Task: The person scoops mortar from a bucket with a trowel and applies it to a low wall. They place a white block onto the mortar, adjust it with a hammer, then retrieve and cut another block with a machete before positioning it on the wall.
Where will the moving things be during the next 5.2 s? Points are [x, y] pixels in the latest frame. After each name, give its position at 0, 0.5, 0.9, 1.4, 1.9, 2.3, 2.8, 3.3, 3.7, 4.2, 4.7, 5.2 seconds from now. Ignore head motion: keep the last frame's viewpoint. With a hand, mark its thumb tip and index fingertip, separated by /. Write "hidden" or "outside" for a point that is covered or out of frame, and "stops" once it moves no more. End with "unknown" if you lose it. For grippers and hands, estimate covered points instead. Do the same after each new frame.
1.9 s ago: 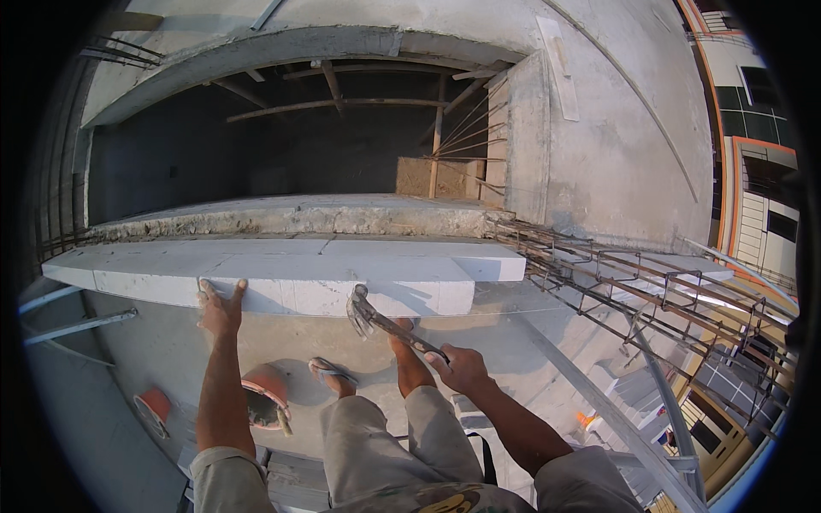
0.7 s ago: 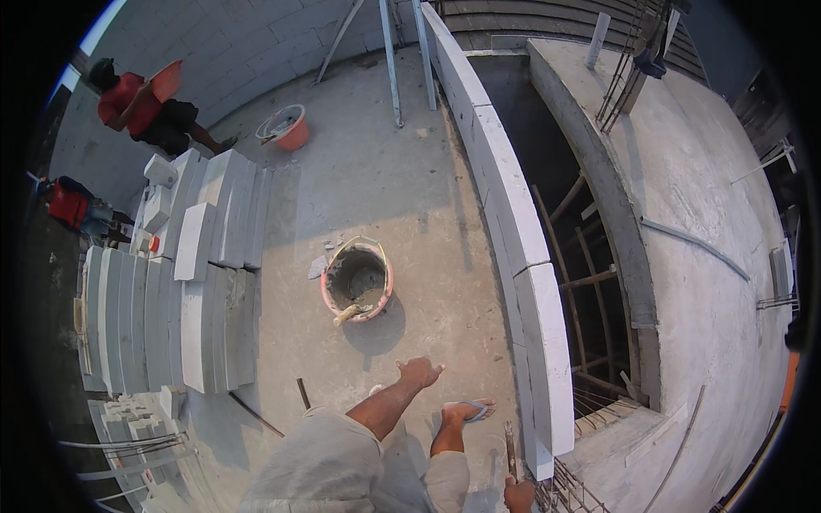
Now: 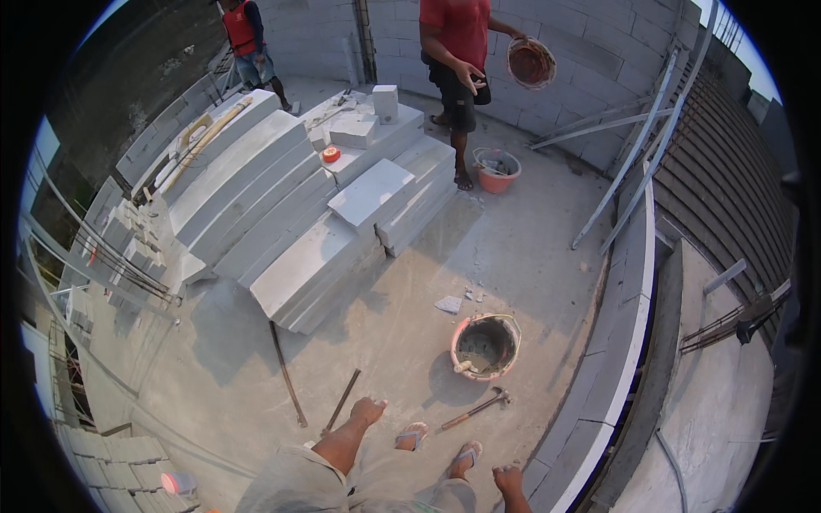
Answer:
left hand: [385, 401]/[371, 400] [377, 437]/[364, 443] [375, 440]/[367, 447] [286, 335]/[285, 345] [331, 407]/[332, 410] [288, 337]/[294, 344] [326, 381]/[334, 389] [360, 300]/[366, 315] [438, 273]/[448, 287] [456, 284]/[463, 296] [432, 281]/[436, 288] [385, 267]/[390, 280]
right hand: [497, 469]/[502, 471] [557, 457]/[555, 461] [546, 425]/[548, 429] [478, 324]/[477, 326] [421, 230]/[426, 235] [374, 216]/[378, 219] [375, 206]/[382, 210] [380, 146]/[390, 133] [364, 155]/[373, 138] [368, 162]/[377, 145] [384, 164]/[395, 156] [397, 176]/[405, 180]

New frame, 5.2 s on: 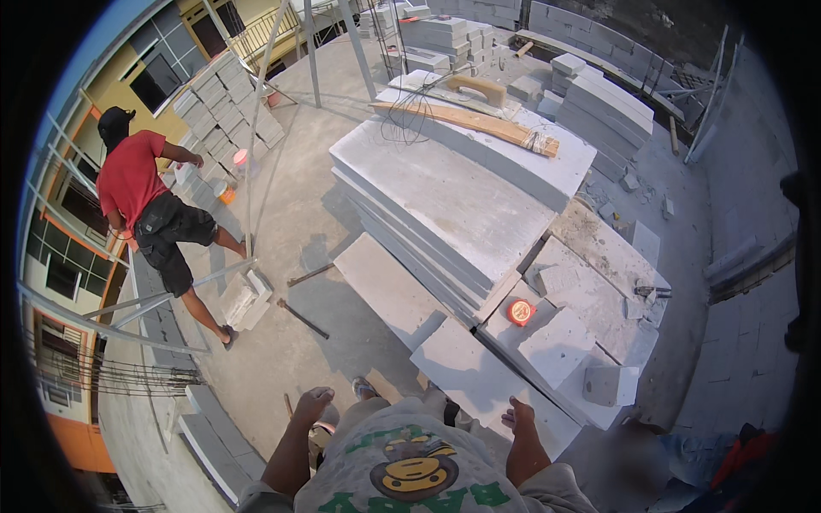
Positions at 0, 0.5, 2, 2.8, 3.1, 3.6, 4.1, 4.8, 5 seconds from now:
left hand: [330, 394]/[329, 394] [318, 422]/[313, 428] [247, 321]/[251, 323] [232, 257]/[234, 264] [227, 219]/[231, 224] [241, 201]/[244, 207] [265, 190]/[266, 196] [259, 209]/[259, 217] [263, 206]/[264, 214]
right hand: [510, 397]/[513, 404] [551, 364]/[551, 362] [240, 221]/[247, 224] [355, 264]/[356, 270] [297, 241]/[300, 251] [284, 254]/[286, 261] [302, 297]/[299, 300] [349, 215]/[354, 221] [334, 230]/[338, 235]

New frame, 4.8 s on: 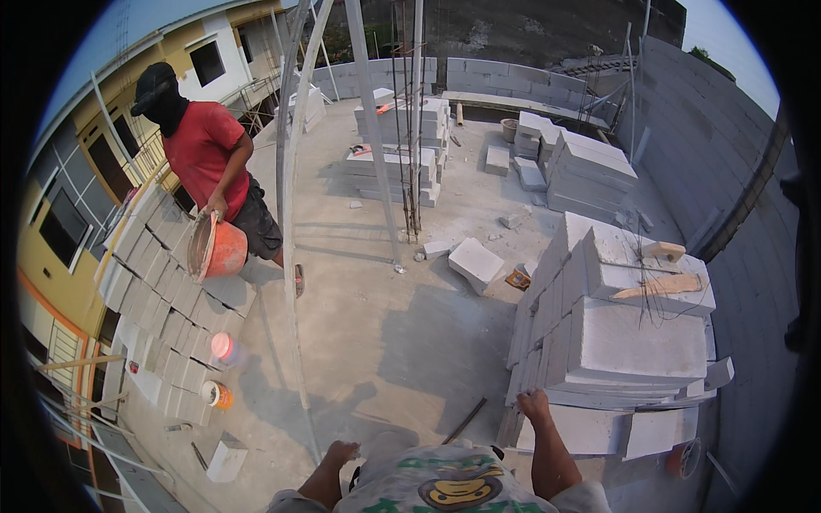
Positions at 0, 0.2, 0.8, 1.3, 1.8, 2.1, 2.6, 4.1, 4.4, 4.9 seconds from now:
left hand: [359, 441]/[358, 448] [356, 432]/[355, 437] [387, 363]/[383, 375] [395, 300]/[391, 309] [440, 216]/[431, 223] [477, 216]/[472, 222] [498, 269]/[492, 271] [529, 475]/[530, 464] outside [510, 488]/[514, 481]
right hand: [520, 399]/[522, 400] [504, 421]/[507, 422] [518, 422]/[518, 426] [512, 258]/[513, 262] [520, 290]/[523, 300] [510, 302]/[508, 312] [486, 372]/[481, 379] outside/[352, 511] [352, 472]/[351, 469] [369, 456]/[368, 447]

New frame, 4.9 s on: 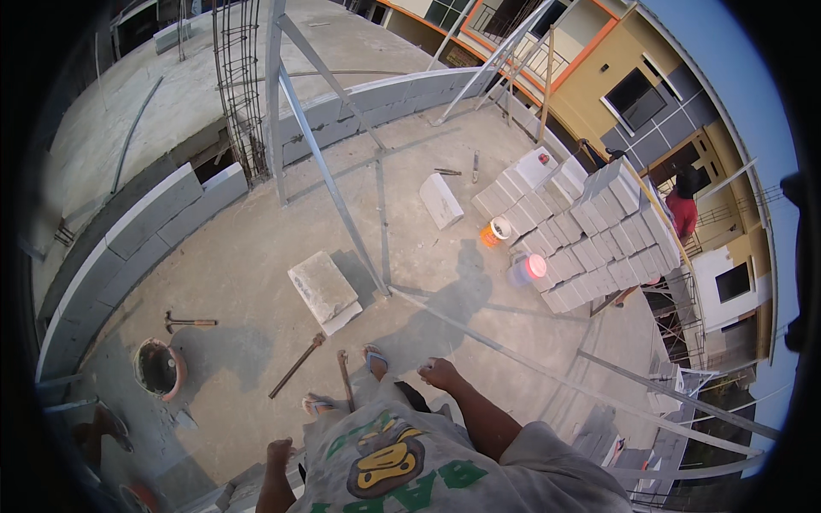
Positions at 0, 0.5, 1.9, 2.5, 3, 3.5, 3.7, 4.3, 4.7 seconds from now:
left hand: [287, 437]/[289, 443] [293, 371]/[291, 374] [293, 372]/[295, 378] [251, 409]/[255, 414] [241, 419]/[245, 423] [228, 406]/[235, 413] [222, 393]/[226, 402] [308, 302]/[298, 319] [308, 293]/[301, 306]
right hand: [421, 372]/[426, 373] [340, 252]/[342, 248] [446, 303]/[446, 308] [405, 323]/[408, 325] [373, 322]/[377, 327] [364, 326]/[373, 329] [345, 306]/[357, 307] [361, 274]/[371, 287] [338, 271]/[347, 287]

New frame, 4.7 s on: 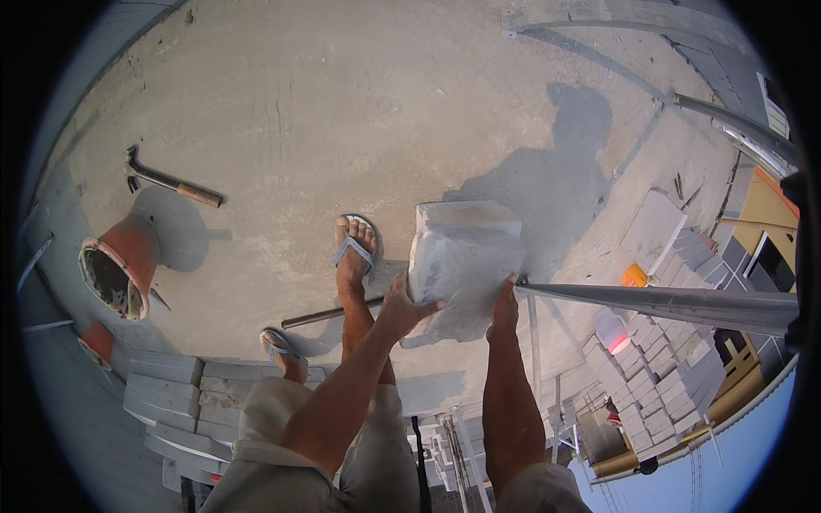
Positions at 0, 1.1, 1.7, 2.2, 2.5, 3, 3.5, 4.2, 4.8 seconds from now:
broken white block piece: [462, 278] [196, 376] [176, 461] hidden hidden hidden hidden hidden outside
left hand: [444, 303]/[409, 270] [204, 380]/[199, 379] [168, 440]/[191, 411] [124, 295]/[190, 280] [125, 259]/[158, 259] [43, 237]/[77, 228] unknown
right hand: [513, 274]/[496, 278] [313, 325]/[320, 302] [223, 459]/[168, 466] unknown

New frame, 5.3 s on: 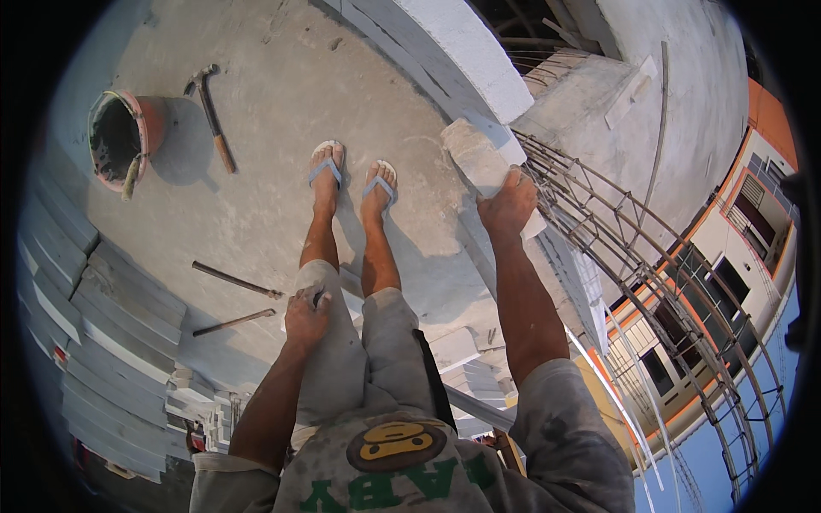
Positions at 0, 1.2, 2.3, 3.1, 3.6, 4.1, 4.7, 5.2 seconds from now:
broken white block piece: [488, 173] [488, 183] [281, 308] [210, 401] [221, 409] [128, 378] stops
left hand: [326, 296]/[315, 285] [309, 281]/[303, 273] [261, 392]/[193, 342] [230, 404]/[236, 411] [236, 410]/[241, 418] [144, 383]/[138, 387] [176, 367]/[191, 365] [284, 408]/[292, 396]
right hand: [483, 195]/[515, 169] [468, 193]/[498, 164] [250, 344]/[226, 322] [118, 262]/[99, 224] [94, 263]/[89, 236] [47, 303]/[42, 285] [78, 353]/[75, 342] [134, 366]/[133, 361]

